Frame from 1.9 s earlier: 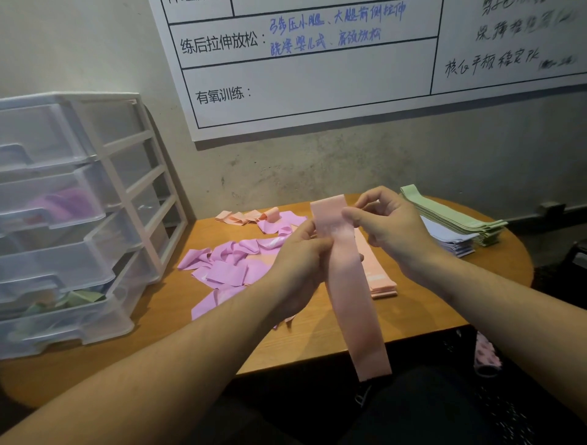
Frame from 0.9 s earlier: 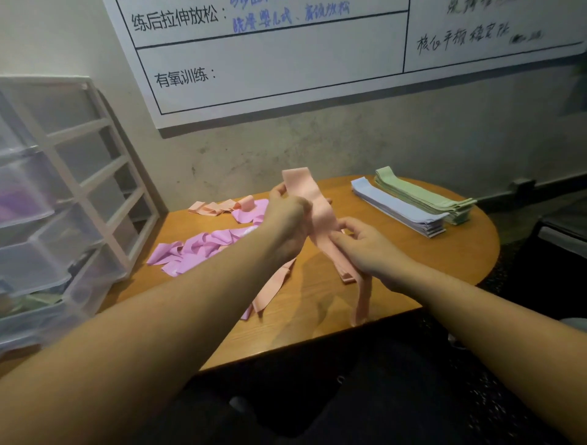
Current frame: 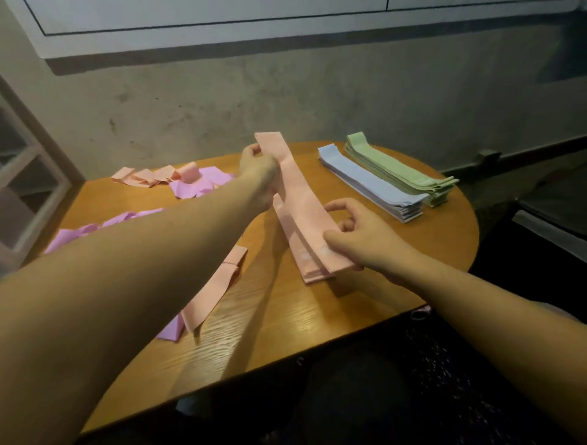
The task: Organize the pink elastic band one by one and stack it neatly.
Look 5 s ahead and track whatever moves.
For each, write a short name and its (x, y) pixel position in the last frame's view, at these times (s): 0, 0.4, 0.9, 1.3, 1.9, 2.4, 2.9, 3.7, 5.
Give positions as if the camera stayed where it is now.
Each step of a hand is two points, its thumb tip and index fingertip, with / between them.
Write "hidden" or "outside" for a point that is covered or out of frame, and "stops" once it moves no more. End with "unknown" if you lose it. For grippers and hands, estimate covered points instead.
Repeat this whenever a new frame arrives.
pink elastic band: (304, 204) (296, 211) (296, 216) (295, 219) stops
left hand: (278, 167)/(270, 148) (276, 177)/(267, 164) (276, 181)/(266, 168) (265, 184)/(257, 168) (266, 184)/(266, 173) (229, 204)/(238, 202) (158, 224)/(165, 219) (168, 211)/(174, 209) (170, 212)/(167, 190)
right hand: (322, 233)/(321, 208) (306, 232)/(303, 229) (306, 248)/(307, 247) (314, 233)/(309, 227) (307, 236)/(305, 217) (298, 214)/(291, 206) (222, 217)/(215, 213) (196, 176)/(185, 174) (178, 177)/(178, 175)

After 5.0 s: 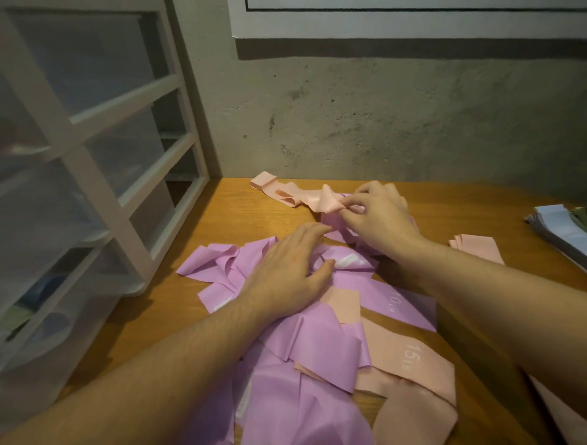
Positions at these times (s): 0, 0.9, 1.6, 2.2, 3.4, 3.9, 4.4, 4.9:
pink elastic band: (323, 199) (388, 243) (422, 372) outside outside outside outside (567, 342)
left hand: (332, 259)/(333, 226) (354, 221)/(344, 197) (352, 266)/(382, 257) (566, 342)/(549, 279) outside (575, 265)/(544, 231) (486, 228)/(493, 215) (477, 236)/(474, 220)
right hand: (340, 208)/(337, 202) (398, 242)/(378, 239) (452, 387)/(417, 362) outside/(555, 418) outside outside outside outside

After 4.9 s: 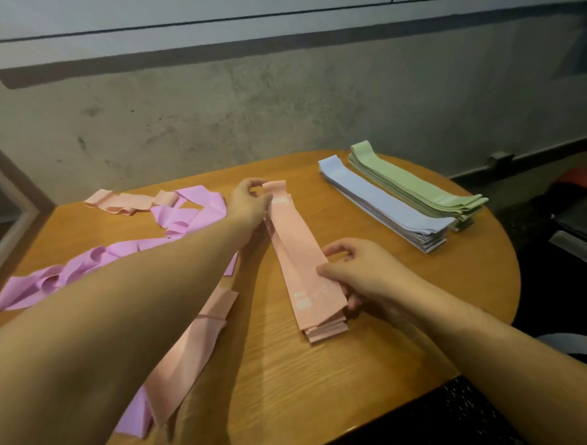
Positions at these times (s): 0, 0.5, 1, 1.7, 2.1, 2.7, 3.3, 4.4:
pink elastic band: (303, 250) (300, 262) (302, 265) (266, 266) stops
pink elastic band: (188, 358) (188, 358) (188, 358) (188, 358) (188, 358) (191, 346) (190, 341) (269, 360)
left hand: (267, 195)/(265, 183) (267, 197)/(260, 190) (277, 228)/(280, 224) (201, 247)/(207, 239) (135, 332)/(152, 322) (150, 357)/(161, 335) (190, 343)/(191, 293) (186, 351)/(200, 346)
right hand: (318, 266)/(318, 255) (324, 253)/(326, 248) (307, 240)/(302, 220) (254, 274)/(243, 263) (167, 362)/(152, 351) (201, 328)/(198, 320) (226, 317)/(212, 315) (247, 282)/(234, 297)

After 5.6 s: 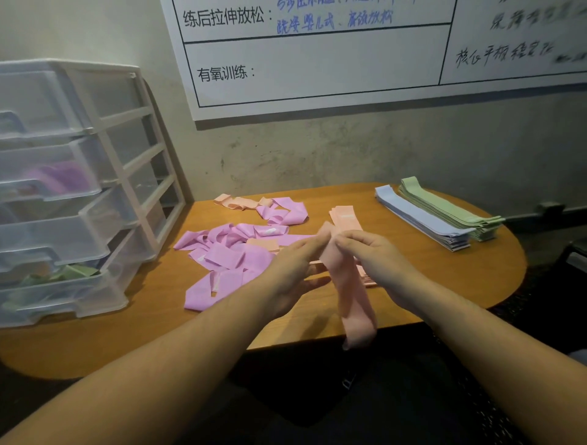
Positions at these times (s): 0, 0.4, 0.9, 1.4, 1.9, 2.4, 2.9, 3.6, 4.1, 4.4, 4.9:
pink elastic band: (349, 284) (364, 279) (355, 280) (364, 259) (367, 236) (357, 236) (356, 235) (346, 229) stops
pink elastic band: (266, 244) (266, 244) (266, 244) (266, 244) (266, 244) (266, 244) (266, 244) (266, 244) (266, 244) (266, 244) (256, 231)
left hand: (332, 231)/(337, 240) (342, 240)/(346, 243) (335, 222)/(344, 218) (343, 207)/(353, 205) (348, 188)/(345, 185) (339, 195)/(336, 194) (340, 204)/(337, 199) (327, 205)/(328, 201) (280, 239)/(278, 238) (259, 263)/(256, 253) (261, 262)/(252, 257)
right hand: (337, 235)/(323, 242) (360, 224)/(344, 210) (354, 229)/(362, 232) (362, 249)/(362, 248) (379, 245)/(371, 245) (364, 242)/(364, 229) (366, 253)/(361, 251) (367, 250)/(362, 247) (314, 248)/(307, 240) (288, 248)/(280, 242) (279, 253)/(284, 254)

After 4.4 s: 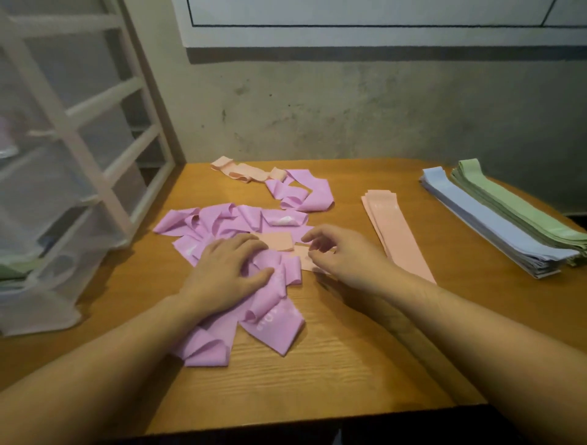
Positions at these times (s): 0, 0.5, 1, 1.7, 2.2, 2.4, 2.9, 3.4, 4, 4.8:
pink elastic band: (298, 250) (295, 251) (307, 256) (321, 258) (330, 258) (329, 251) (344, 243) (369, 234) (380, 268) (419, 284)
left hand: (270, 271)/(266, 251) (274, 272)/(260, 257) (268, 273)/(254, 260) (265, 272)/(284, 251) (274, 272)/(271, 268) (272, 242)/(282, 241) (331, 290)/(337, 264) (276, 240)/(289, 231) (267, 239)/(271, 234) (420, 302)/(386, 246)
right hand: (313, 254)/(302, 243) (298, 255)/(303, 256) (307, 257)/(316, 258) (312, 234)/(310, 232) (332, 222)/(319, 212) (341, 219)/(327, 199) (377, 218)/(363, 185) (421, 265)/(391, 236) (428, 276)/(450, 309) (428, 237)/(431, 181)

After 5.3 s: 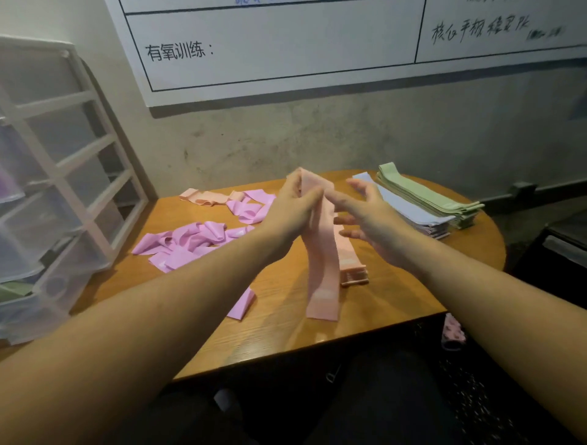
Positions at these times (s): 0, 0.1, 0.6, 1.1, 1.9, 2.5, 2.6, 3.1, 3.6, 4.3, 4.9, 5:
pink elastic band: (322, 246) (330, 232) (340, 217) (335, 222) (335, 229) (336, 238) stops
pink elastic band: (210, 197) (210, 197) (210, 197) (210, 197) (210, 197) (210, 197) (210, 197) (210, 197) (210, 197) (207, 198) (193, 198) (208, 206)
left hand: (318, 192)/(322, 183) (313, 183)/(316, 171) (313, 187)/(313, 171) (311, 192)/(312, 180) (310, 203)/(311, 191) (312, 204)/(308, 193) (312, 204)/(306, 193) (311, 199)/(306, 189) (231, 216)/(235, 213) (223, 218)/(218, 231) (222, 229)/(200, 192) (224, 229)/(203, 192)
right hand: (326, 192)/(342, 181) (322, 210)/(329, 207) (349, 226)/(351, 206) (338, 238)/(340, 220) (345, 249)/(336, 238) (346, 225)/(350, 207) (341, 215)/(346, 200) (329, 203)/(332, 187) (270, 203)/(261, 197) (224, 203)/(225, 196) (208, 207)/(205, 210) (212, 201)/(216, 203)

